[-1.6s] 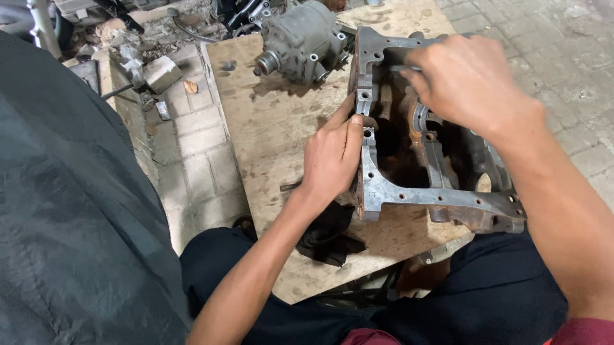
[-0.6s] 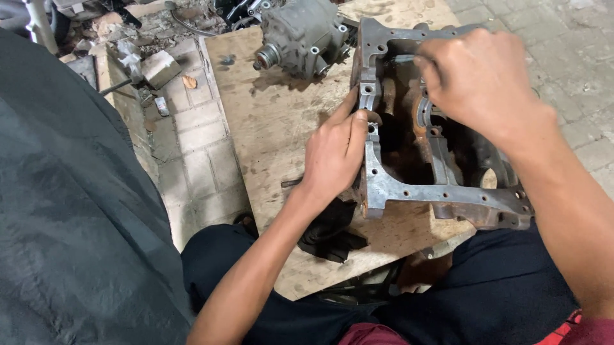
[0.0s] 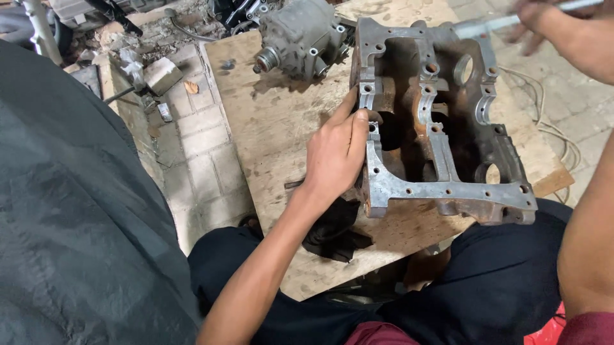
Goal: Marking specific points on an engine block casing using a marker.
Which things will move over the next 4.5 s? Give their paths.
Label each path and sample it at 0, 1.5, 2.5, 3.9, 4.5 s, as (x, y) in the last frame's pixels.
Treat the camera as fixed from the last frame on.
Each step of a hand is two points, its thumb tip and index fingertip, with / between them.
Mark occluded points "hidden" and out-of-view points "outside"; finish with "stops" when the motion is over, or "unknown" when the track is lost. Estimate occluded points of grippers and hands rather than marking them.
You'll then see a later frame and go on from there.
small wire brush with a pale gray handle: (513, 19) (430, 63) (443, 74) (461, 83) (423, 76)
left hand: (363, 117)/(373, 122) (363, 117)/(369, 123) (365, 118)/(377, 124) (365, 115)/(361, 136) (365, 116)/(358, 138)
right hand: (527, 10)/(514, 31) (453, 61)/(460, 64) (464, 72)/(476, 72) (484, 90)/(489, 76) (453, 85)/(456, 82)

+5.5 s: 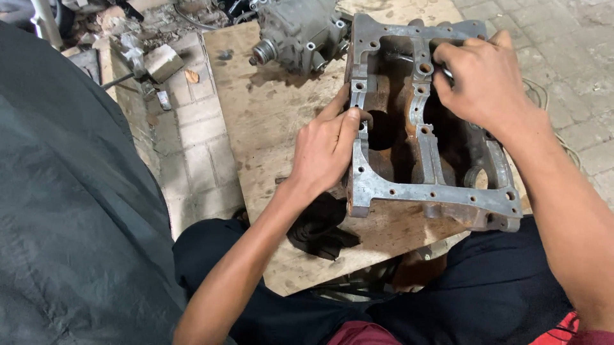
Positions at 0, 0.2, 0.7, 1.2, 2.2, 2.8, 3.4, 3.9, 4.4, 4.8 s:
small wire brush with a pale gray handle: (436, 66) (455, 77) (436, 71) (448, 69) (450, 70) (443, 74) (450, 68) (446, 65) (448, 66) (435, 61)
right hand: (446, 73)/(443, 59) (453, 70)/(458, 70) (444, 73)/(438, 56) (446, 65)/(438, 48) (443, 62)/(444, 53) (443, 73)/(441, 54) (453, 68)/(447, 61) (447, 61)/(446, 63) (446, 64)/(449, 66) (447, 64)/(450, 61)

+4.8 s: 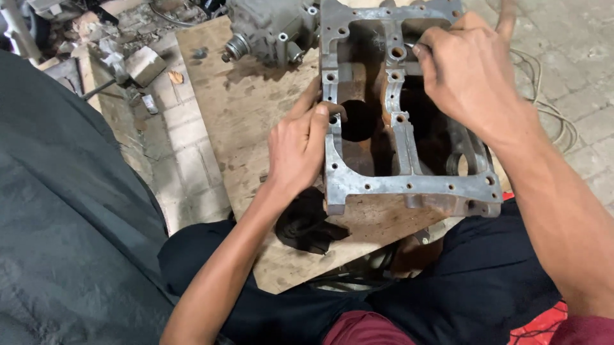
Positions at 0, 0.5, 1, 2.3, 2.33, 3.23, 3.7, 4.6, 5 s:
small wire brush with a pale gray handle: (413, 47) (414, 48) hidden hidden hidden (486, 18) (385, 51) (382, 47) (381, 46)
right hand: (425, 49)/(429, 46) (427, 52)/(424, 50) (425, 54)/(429, 49) (427, 56)/(422, 50) (425, 56)/(419, 49) (478, 35)/outside (391, 59)/(394, 44) (400, 51)/(393, 43) (406, 44)/(409, 38)

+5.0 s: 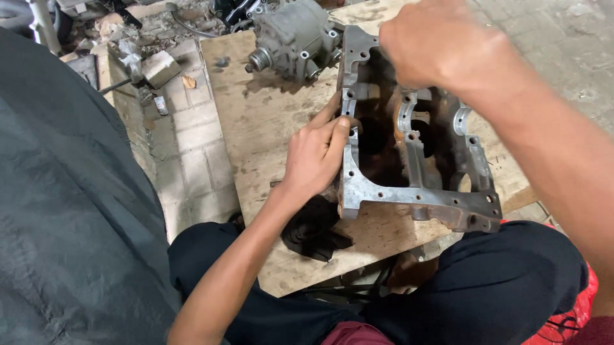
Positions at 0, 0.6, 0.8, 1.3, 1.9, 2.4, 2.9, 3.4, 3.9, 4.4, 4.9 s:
small wire brush with a pale gray handle: (398, 65) (398, 63) (402, 62) (399, 62) (397, 62) (395, 63) (415, 46) (396, 63) (395, 61) (395, 59) (420, 41)
right hand: (421, 64)/(424, 59) (413, 67)/(409, 65) (426, 57)/(415, 52) (419, 54)/(412, 54) (428, 53)/(415, 52) (409, 57)/(411, 55) (430, 51)/(422, 52) (413, 62)/(405, 58) (424, 56)/(407, 54) (407, 54)/(403, 51) (423, 45)/(421, 38)

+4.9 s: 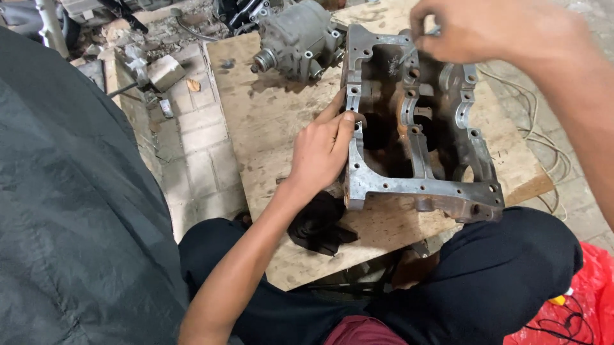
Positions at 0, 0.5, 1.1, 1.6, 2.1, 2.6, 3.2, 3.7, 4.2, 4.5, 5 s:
small wire brush with a pale gray handle: (427, 34) (402, 50) (402, 52) (401, 53) (402, 54) (402, 55) (403, 36) (407, 58) (399, 58) (394, 58) (406, 59)
right hand: (430, 37)/(428, 32) (413, 49)/(414, 46) (398, 59)/(406, 59) (408, 51)/(408, 49) (417, 45)/(411, 44) (409, 55)/(408, 55) (410, 42)/(402, 44) (420, 50)/(412, 52) (413, 58)/(413, 55) (409, 54)/(405, 51) (422, 53)/(416, 50)

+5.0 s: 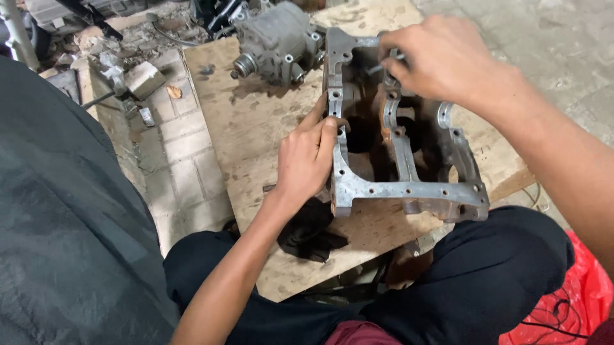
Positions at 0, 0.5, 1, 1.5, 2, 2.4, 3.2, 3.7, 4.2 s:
small wire brush with a pale gray handle: (386, 63) (387, 60) (389, 57) (376, 60) (386, 62) (375, 54) (408, 50) (392, 76) (394, 66)
right hand: (400, 57)/(394, 54) (387, 62)/(386, 60) (402, 60)/(397, 54) (380, 53)/(382, 52) (399, 54)/(396, 51) (381, 50)/(383, 41) (422, 46)/(417, 39) (388, 67)/(392, 61) (379, 62)/(384, 61)

